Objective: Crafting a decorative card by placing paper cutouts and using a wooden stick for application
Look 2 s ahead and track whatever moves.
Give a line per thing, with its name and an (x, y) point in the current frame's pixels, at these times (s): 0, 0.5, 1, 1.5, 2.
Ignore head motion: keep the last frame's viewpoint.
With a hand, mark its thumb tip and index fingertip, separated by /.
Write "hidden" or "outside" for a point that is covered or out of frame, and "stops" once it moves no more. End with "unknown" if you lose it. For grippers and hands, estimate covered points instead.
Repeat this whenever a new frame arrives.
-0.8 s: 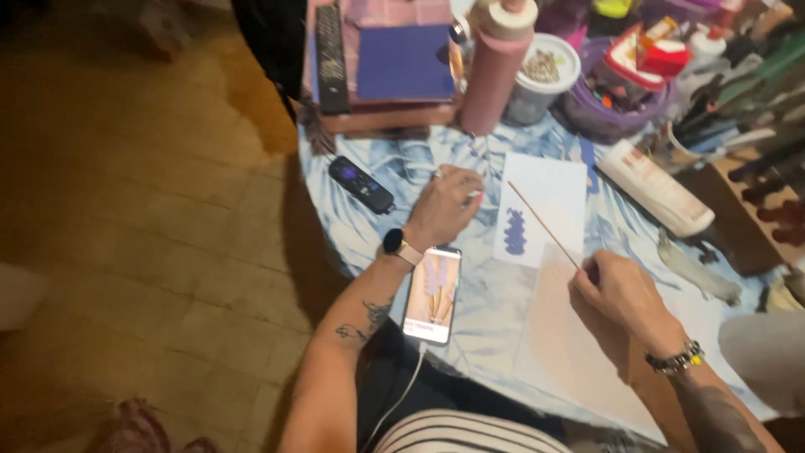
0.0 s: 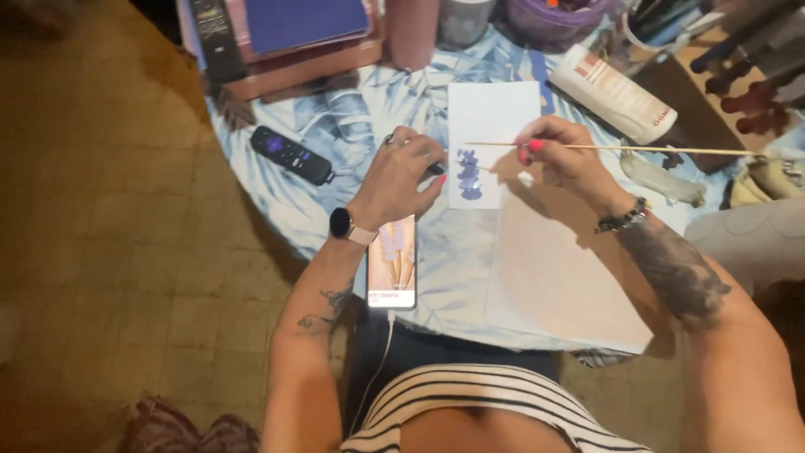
long thin wooden stick: (610, 148) (591, 88) (591, 90) (588, 87) (582, 85)
right hand: (530, 144)/(520, 138) (517, 117)/(503, 126) (506, 126)/(496, 134) (495, 128)/(487, 143) (493, 128)/(488, 145)

